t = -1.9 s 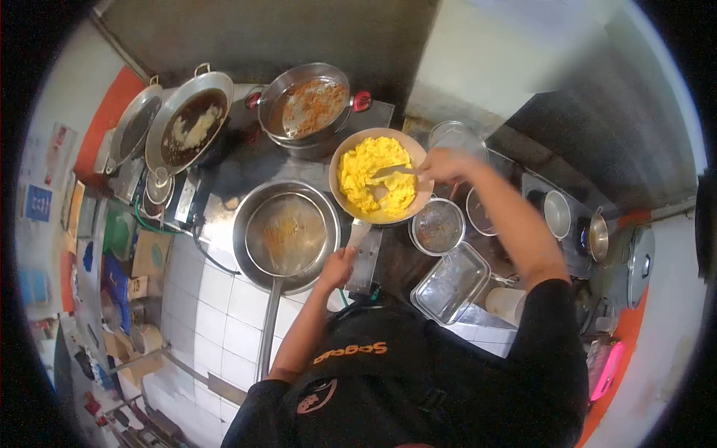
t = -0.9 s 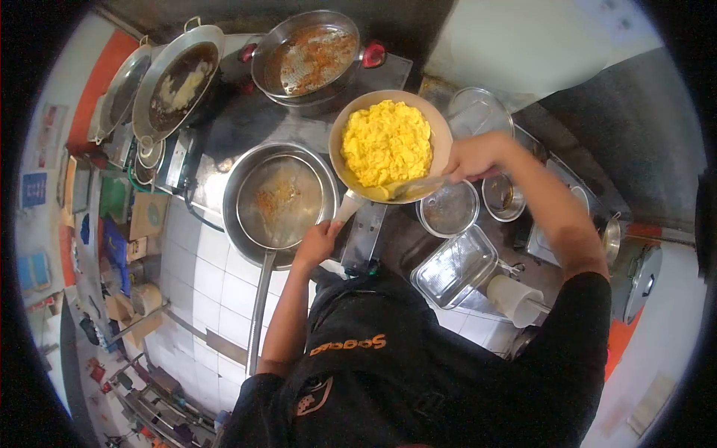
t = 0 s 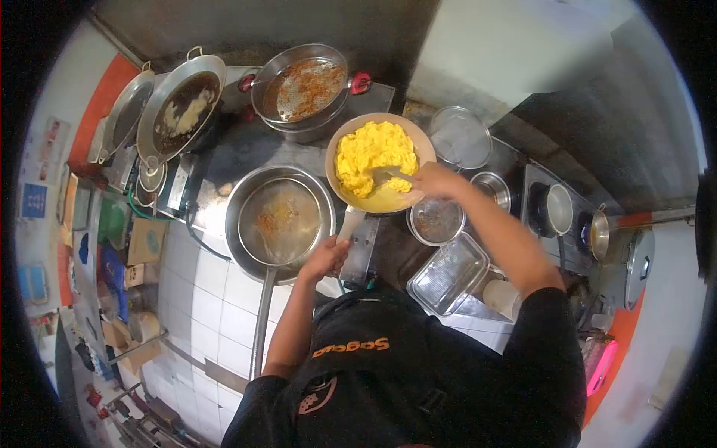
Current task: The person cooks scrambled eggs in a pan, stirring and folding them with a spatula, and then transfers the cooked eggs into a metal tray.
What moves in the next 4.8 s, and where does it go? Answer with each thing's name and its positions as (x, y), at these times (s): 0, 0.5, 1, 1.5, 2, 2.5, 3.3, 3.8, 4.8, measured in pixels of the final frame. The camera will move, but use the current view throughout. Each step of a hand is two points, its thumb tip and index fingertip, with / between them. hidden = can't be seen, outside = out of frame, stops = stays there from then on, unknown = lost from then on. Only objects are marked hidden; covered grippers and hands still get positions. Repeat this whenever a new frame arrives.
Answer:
slotted spatula: (395, 175) (424, 178) (423, 175) (395, 153) (422, 159) (401, 167) (385, 179) (427, 141) (393, 207)
scrambled eggs: (374, 157) (369, 168) (371, 166) (369, 171) (368, 174) (366, 168) (372, 165) (374, 167) (375, 173)
right hand: (417, 189)/(417, 188) (446, 185)/(452, 187) (432, 181)/(435, 188) (407, 170)/(409, 171) (451, 171)/(456, 179) (407, 186)/(408, 191) (398, 204)/(389, 183) (441, 143)/(444, 147) (409, 229)/(402, 221)

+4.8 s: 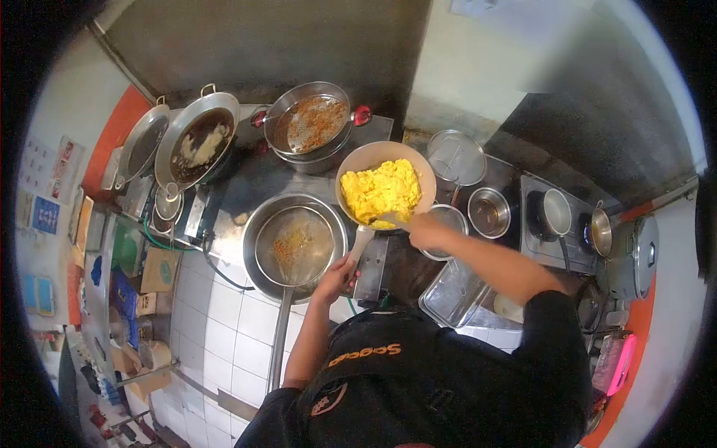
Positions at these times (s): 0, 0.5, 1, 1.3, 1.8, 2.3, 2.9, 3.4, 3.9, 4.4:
slotted spatula: (399, 220) (390, 177) (431, 184) (413, 188) (402, 203) (405, 198) (407, 196) (404, 208) (396, 203) (404, 212)
left hand: (353, 262)/(359, 258) (346, 268)/(357, 270) (367, 311)/(359, 311) (371, 309)/(361, 311) (370, 310)/(362, 312) (332, 274)/(346, 279) (365, 257)/(361, 267) (370, 260)/(362, 269) (368, 257)/(361, 267) (369, 255)/(362, 263)
right hand: (415, 237)/(408, 232) (404, 195)/(405, 195) (438, 196)/(438, 201) (415, 198)/(413, 198) (425, 218)/(418, 212) (412, 213)/(414, 219) (420, 217)/(417, 209) (419, 220)/(423, 216) (420, 202)/(424, 203) (430, 205)/(434, 210)

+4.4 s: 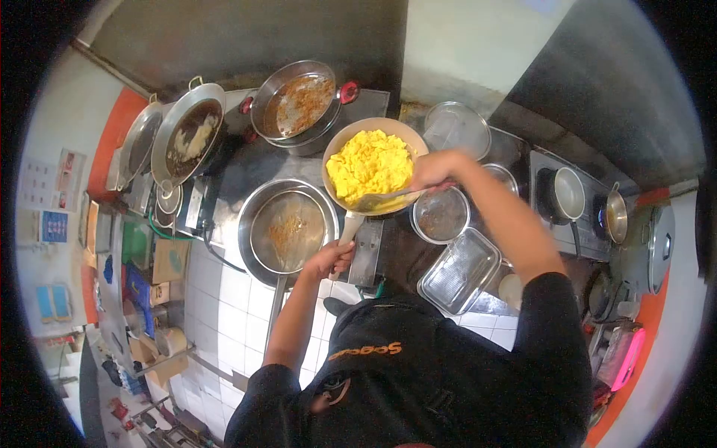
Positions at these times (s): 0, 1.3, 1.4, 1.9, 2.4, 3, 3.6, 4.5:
beige frying pan: (375, 166) (404, 254) (408, 269) (406, 315) (387, 313) (419, 310) (465, 301) (490, 301)
slotted spatula: (388, 198) (476, 281) (487, 301) (433, 359) (404, 329) (431, 330) (474, 324) (535, 333)
scrambled eggs: (371, 165) (404, 261) (410, 275) (407, 319) (391, 320) (420, 315) (470, 307) (498, 310)
rectangular metal tray: (459, 272) (459, 272) (459, 272) (459, 272) (462, 271) (467, 276) (478, 280) (504, 301)
left hand: (353, 244)/(346, 253) (377, 354)/(369, 356) (379, 364)/(372, 365) (386, 393)/(380, 395) (399, 394)/(394, 395) (414, 393)/(405, 395) (434, 383)/(427, 385) (463, 369)/(456, 372)
right hand: (417, 190)/(422, 196) (498, 315)/(480, 308) (502, 330)/(485, 326) (445, 369)/(437, 369) (473, 275)/(480, 267) (477, 303)/(482, 301) (484, 312)/(485, 316) (532, 368)/(530, 364)

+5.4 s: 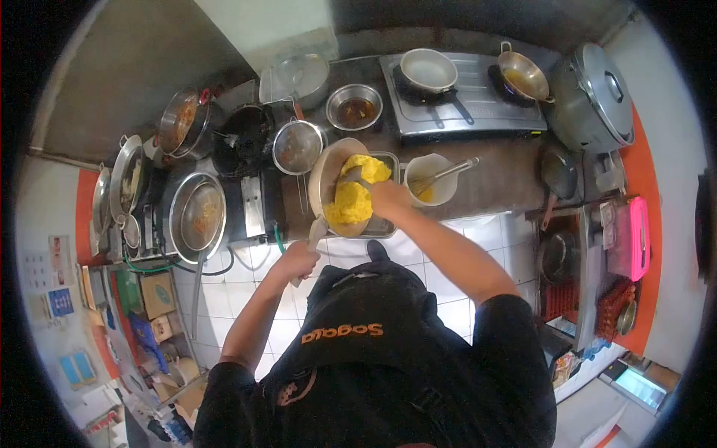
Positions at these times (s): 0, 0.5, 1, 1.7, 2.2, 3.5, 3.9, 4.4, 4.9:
slotted spatula: (363, 181) (360, 201) (351, 201) (371, 178) (367, 183) (373, 194) (362, 194) (358, 209) (357, 201)
scrambled eggs: (355, 193) (370, 187) (379, 176) (370, 190) (361, 192) (360, 198) (364, 200) stops
left hand: (319, 257)/(313, 263) (319, 256)/(314, 257) (319, 254)/(316, 255) (319, 249)/(315, 252) (319, 251)/(315, 254) (307, 258)/(303, 256) (311, 254)/(305, 251) (311, 254)/(304, 250) (306, 252)/(298, 247)
right hand: (382, 196)/(383, 196) (383, 206)/(379, 197) (377, 208)/(377, 205) (389, 189)/(390, 187) (385, 199)/(386, 195) (388, 210)/(389, 209) (381, 210)/(379, 207) (380, 221)/(381, 219) (373, 214)/(373, 213)

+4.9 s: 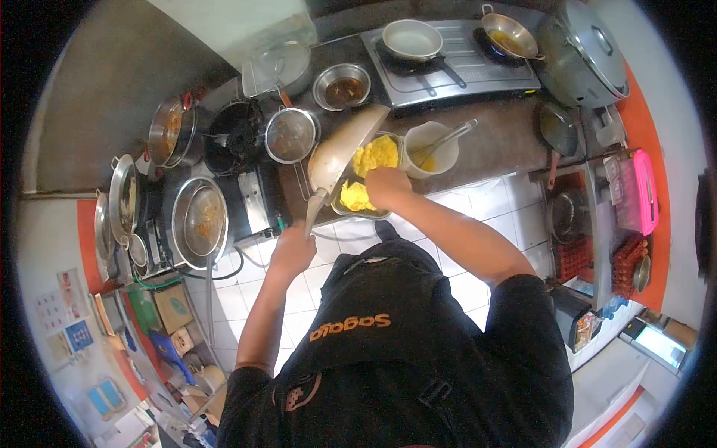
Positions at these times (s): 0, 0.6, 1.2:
beige frying pan: (344, 152) (336, 148) (300, 146)
slotted spatula: (357, 178) (374, 175) (395, 177)
left hand: (312, 238)/(303, 233) (305, 233)/(296, 229) (288, 244)/(285, 246)
right hand: (376, 189)/(376, 188) (391, 192)/(392, 190) (410, 194)/(406, 198)

